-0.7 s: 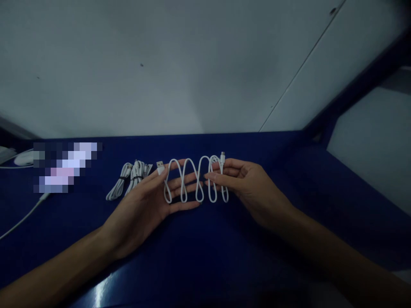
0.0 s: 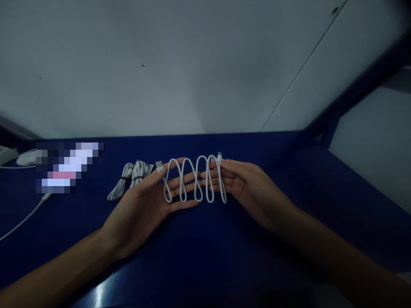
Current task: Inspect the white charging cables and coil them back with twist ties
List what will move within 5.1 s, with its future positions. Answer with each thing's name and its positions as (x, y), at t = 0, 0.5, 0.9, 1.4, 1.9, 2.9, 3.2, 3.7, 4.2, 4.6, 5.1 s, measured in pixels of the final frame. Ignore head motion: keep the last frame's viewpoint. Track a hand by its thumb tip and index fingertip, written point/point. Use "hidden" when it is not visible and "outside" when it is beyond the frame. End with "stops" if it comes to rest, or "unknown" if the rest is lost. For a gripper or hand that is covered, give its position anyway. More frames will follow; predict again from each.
left hand: (166, 164)/(184, 158) (167, 165)/(184, 158) (167, 167)/(184, 159) (167, 167)/(184, 158) (167, 163)/(185, 159) (166, 167)/(188, 159) (167, 166)/(188, 159) (167, 167)/(186, 159) (168, 165)/(186, 157) (168, 166)/(187, 158) (177, 168)/(195, 161)
right hand: (217, 159)/(206, 166) (216, 159)/(206, 166) (216, 160)/(206, 166) (216, 160)/(206, 167) (216, 160)/(206, 168) (213, 161)/(206, 168) (214, 161)/(207, 168) (214, 163)/(212, 177) (214, 165)/(212, 178) (213, 166)/(211, 179) (208, 169)/(206, 182)

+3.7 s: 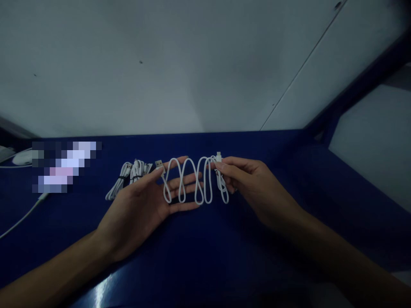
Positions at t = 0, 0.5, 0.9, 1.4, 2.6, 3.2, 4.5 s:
white charging cable: (195, 180) (194, 179) (193, 181) (191, 185) (192, 200) (187, 195) (182, 194)
left hand: (166, 166)/(185, 158) (167, 164)/(185, 156) (167, 165)/(186, 157) (176, 167)/(194, 160) (193, 185)/(206, 199) (186, 180)/(197, 206) (180, 183)/(178, 214)
right hand: (214, 162)/(211, 176) (214, 164)/(212, 177) (213, 165)/(211, 178) (208, 168)/(205, 181) (198, 189)/(201, 183) (196, 190)/(198, 179) (183, 188)/(183, 178)

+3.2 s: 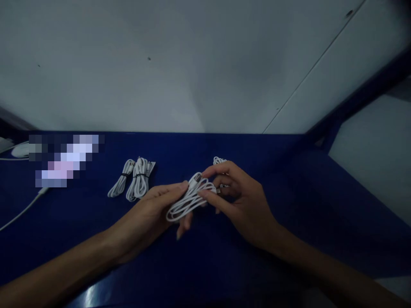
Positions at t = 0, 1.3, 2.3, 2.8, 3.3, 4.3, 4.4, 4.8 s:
white charging cable: (191, 198) (186, 197) (186, 209) (180, 192) (180, 193) (183, 189) stops
left hand: (190, 182)/(200, 209) (184, 185)/(180, 215) (182, 188)/(172, 215) (177, 173)/(174, 198) (182, 172)/(176, 202) (187, 180)/(176, 204) stops
right hand: (199, 193)/(202, 182) (187, 191)/(187, 181) (188, 201)/(186, 204) (182, 226)/(175, 186) (185, 200)/(186, 193) (190, 185)/(193, 185) (189, 185)/(194, 184) (189, 186)/(191, 178)

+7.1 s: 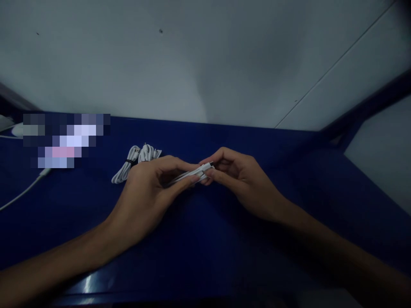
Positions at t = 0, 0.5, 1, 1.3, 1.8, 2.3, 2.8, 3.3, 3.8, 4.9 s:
white charging cable: (194, 175) (198, 180) (201, 181) (200, 182) (200, 181) (203, 188) (206, 196) (203, 177) (202, 174) (205, 179)
left hand: (202, 179)/(205, 166) (200, 166)/(204, 161) (205, 180)/(206, 170) (196, 175)/(200, 173) (201, 174)/(202, 177) (213, 186)/(208, 189) (215, 182)/(217, 195) (205, 186)/(201, 197) (207, 183)/(200, 199) (206, 182)/(205, 199)
right hand: (204, 174)/(203, 171) (208, 170)/(204, 158) (209, 168)/(209, 163) (208, 171)/(208, 164) (209, 166)/(209, 161) (207, 173)/(203, 170) (212, 180)/(213, 180) (205, 184)/(206, 177) (207, 179)/(201, 176) (202, 185)/(198, 164)

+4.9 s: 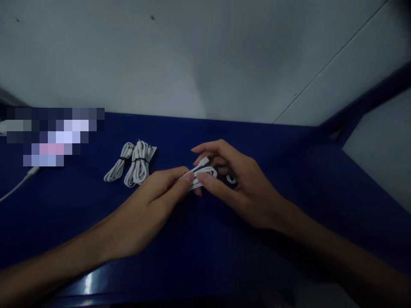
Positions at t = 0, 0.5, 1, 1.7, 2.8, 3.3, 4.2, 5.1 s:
white charging cable: (198, 175) (196, 183) (195, 188) (205, 183) (206, 193) (207, 204) (204, 220) (205, 195)
left hand: (199, 178)/(199, 196) (199, 175)/(190, 206) (205, 178)/(198, 205) (208, 187)/(194, 209) (214, 199)/(211, 224) (214, 192)/(212, 224) (220, 204)/(222, 243) (207, 196)/(199, 216)
right hand: (195, 181)/(191, 159) (190, 191)/(199, 178) (195, 181)/(205, 186) (197, 184)/(205, 183) (209, 182)/(217, 194) (211, 186)/(217, 195) (213, 204)/(216, 201) (206, 172)/(216, 191)

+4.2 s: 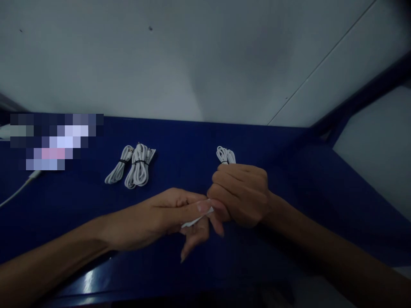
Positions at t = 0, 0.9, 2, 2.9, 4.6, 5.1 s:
white charging cable: (201, 216) (202, 195) (202, 188) (177, 135) (201, 162) (206, 164)
left hand: (215, 202)/(218, 237) (204, 195)/(197, 214) (201, 193)/(196, 209) (173, 150)/(164, 168) (191, 165)/(177, 200) (196, 167)/(182, 201)
right hand: (209, 202)/(212, 200) (203, 173)/(212, 191) (204, 168)/(212, 185) (185, 171)/(188, 171) (211, 194)/(206, 205) (193, 200)/(198, 185)

